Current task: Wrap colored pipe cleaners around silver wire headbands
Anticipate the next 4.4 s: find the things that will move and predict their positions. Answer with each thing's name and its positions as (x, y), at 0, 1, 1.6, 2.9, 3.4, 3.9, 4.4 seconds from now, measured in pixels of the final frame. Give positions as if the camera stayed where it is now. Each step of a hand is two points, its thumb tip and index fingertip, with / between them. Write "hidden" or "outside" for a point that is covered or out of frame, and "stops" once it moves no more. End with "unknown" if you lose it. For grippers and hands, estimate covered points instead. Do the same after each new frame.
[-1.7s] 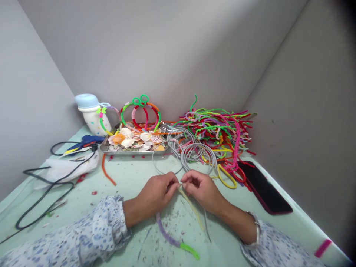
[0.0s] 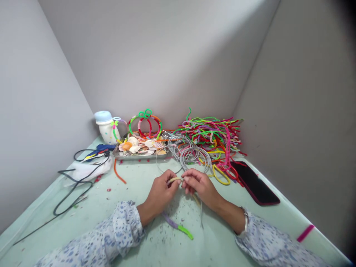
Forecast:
silver wire headband with green and purple wrapping: (181, 179) (185, 192) (185, 191) (183, 187) stops
pale yellow pipe cleaner: (178, 179) (186, 191) (186, 189) (187, 174) (188, 172) stops
left hand: (179, 181)/(177, 184) (184, 190)/(181, 195) (186, 188)/(186, 197) (181, 183)/(180, 193) (182, 185)/(181, 191) (182, 185)/(180, 191) (182, 185)/(183, 186)
right hand: (185, 178)/(183, 178) (187, 184)/(185, 182) (189, 182)/(187, 179) (189, 183)/(191, 188) stops

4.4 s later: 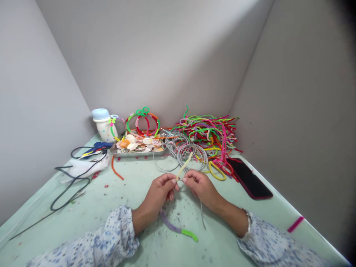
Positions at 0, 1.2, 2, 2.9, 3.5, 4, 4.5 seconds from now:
silver wire headband with green and purple wrapping: (179, 179) (172, 170) stops
pale yellow pipe cleaner: (185, 165) (181, 160) (182, 168) (181, 169) (183, 172) (184, 174) (184, 180)
left hand: (178, 180)/(179, 181) (172, 170)/(173, 173) (172, 172)/(173, 174) (170, 171)/(171, 173) (169, 169)/(171, 172) (171, 167)/(169, 175) (171, 170)/(169, 177)
right hand: (183, 178)/(185, 183) (176, 169)/(176, 174) (177, 172)/(175, 174) (177, 170)/(175, 172) (177, 171)/(176, 173) stops

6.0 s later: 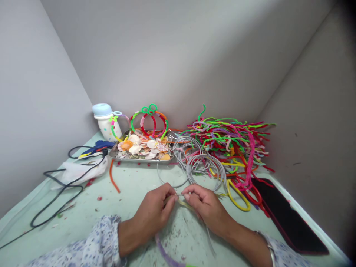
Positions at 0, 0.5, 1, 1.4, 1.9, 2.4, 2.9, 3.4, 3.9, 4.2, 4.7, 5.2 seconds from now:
silver wire headband with green and purple wrapping: (180, 195) (179, 196) (179, 196) (179, 195) (180, 193) (180, 172) (180, 170) (179, 174) (180, 178) (177, 183) (180, 186) (179, 187)
pale yellow pipe cleaner: (186, 205) (181, 199) (181, 199) (180, 197) (175, 191) (188, 174) (188, 173) (190, 179) (189, 183) (184, 186) (185, 186) (182, 187)
left hand: (176, 196)/(176, 201) (174, 199)/(175, 202) (173, 200)/(173, 204) (174, 198)/(175, 201) (176, 192)/(177, 193) (169, 178)/(175, 184) (167, 174)/(170, 176) (168, 176)/(170, 181) (172, 174)/(175, 179) (174, 182)/(176, 183) (181, 184)/(179, 187) (180, 183)/(177, 188)
right hand: (185, 194)/(183, 199) (186, 196)/(183, 200) (186, 195)/(183, 199) (185, 195)/(182, 198) (188, 190)/(185, 194) (197, 176)/(191, 176) (198, 175)/(192, 175) (195, 179)/(189, 179) (195, 182)/(189, 182) (195, 184)/(187, 186) (193, 186)/(186, 186) (188, 193)/(185, 188)

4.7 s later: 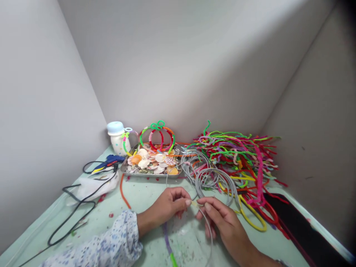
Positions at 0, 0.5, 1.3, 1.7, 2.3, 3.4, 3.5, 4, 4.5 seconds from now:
silver wire headband with green and purple wrapping: (191, 202) (191, 203) (193, 208) (193, 208) (193, 216) (193, 210) stops
pale yellow pipe cleaner: (196, 202) (193, 203) (194, 209) (195, 209) (194, 215) (200, 195) (200, 194) (207, 198) (209, 204)
left hand: (192, 200)/(190, 203) (191, 199)/(188, 204) (193, 206)/(192, 210) (195, 210)/(191, 212) (194, 217)/(190, 219) (192, 210)/(190, 213) stops
right hand: (205, 202)/(197, 202) (200, 209)/(196, 204) (199, 211)/(194, 209) (200, 211)/(194, 209) (201, 215)/(195, 216) (197, 208)/(196, 214) (197, 208)/(196, 213) (197, 209)/(197, 214) (197, 213)/(195, 214)

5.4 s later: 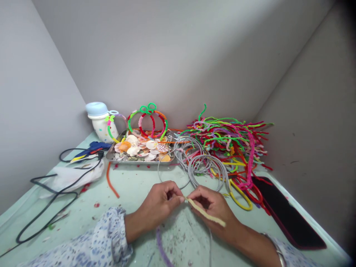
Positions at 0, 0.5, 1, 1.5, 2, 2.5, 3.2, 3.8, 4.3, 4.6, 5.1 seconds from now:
pale yellow pipe cleaner: (206, 214) (201, 225) (205, 227) (203, 231) (200, 234) (201, 235) (201, 235) (200, 213) (187, 197) (187, 199) (186, 203)
left hand: (184, 198)/(182, 201) (184, 199)/(182, 202) (186, 202)/(184, 204) (187, 203)/(186, 207) (186, 204)/(185, 207) (185, 205)/(185, 207) (187, 205)/(184, 207) (184, 193)/(182, 194) (185, 195)/(184, 198) (186, 197)/(185, 200) (186, 202)/(184, 206)
right hand: (192, 203)/(189, 205) (195, 203)/(188, 205) (192, 198)/(191, 203) (189, 200)/(190, 205) (189, 203)/(189, 207) (192, 207)/(188, 205) (191, 206)/(188, 202) (190, 198)/(185, 194) (188, 199)/(187, 198) (190, 201)/(187, 200) (196, 206)/(186, 205)

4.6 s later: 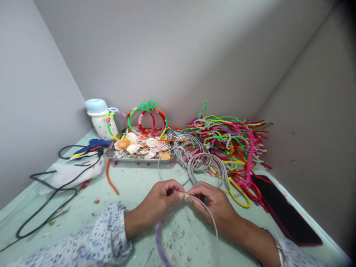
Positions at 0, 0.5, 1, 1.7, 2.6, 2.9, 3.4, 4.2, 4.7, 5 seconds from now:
silver wire headband with green and purple wrapping: (185, 196) (185, 200) (185, 196) (183, 188) (184, 192) (184, 193) (184, 194) (183, 196) (185, 198) (187, 199)
pale yellow pipe cleaner: (187, 196) (186, 200) (186, 195) (192, 178) (201, 186) (203, 199) (200, 205) (192, 219) (195, 222) (196, 226)
left hand: (185, 194)/(184, 197) (186, 199)/(183, 203) (186, 196)/(183, 199) (180, 188)/(180, 189) (181, 192)/(182, 194) (182, 192)/(183, 196) (182, 191)/(182, 195) (182, 194)/(182, 198) (184, 197)/(185, 200) (184, 200)/(186, 202)
right hand: (190, 198)/(187, 197) (196, 203)/(185, 202) (195, 197)/(186, 192) (192, 186)/(191, 198) (190, 193)/(186, 197) (190, 197)/(186, 197) (192, 202)/(185, 197) (194, 201)/(186, 202) (190, 191)/(190, 202) (187, 196)/(191, 204)

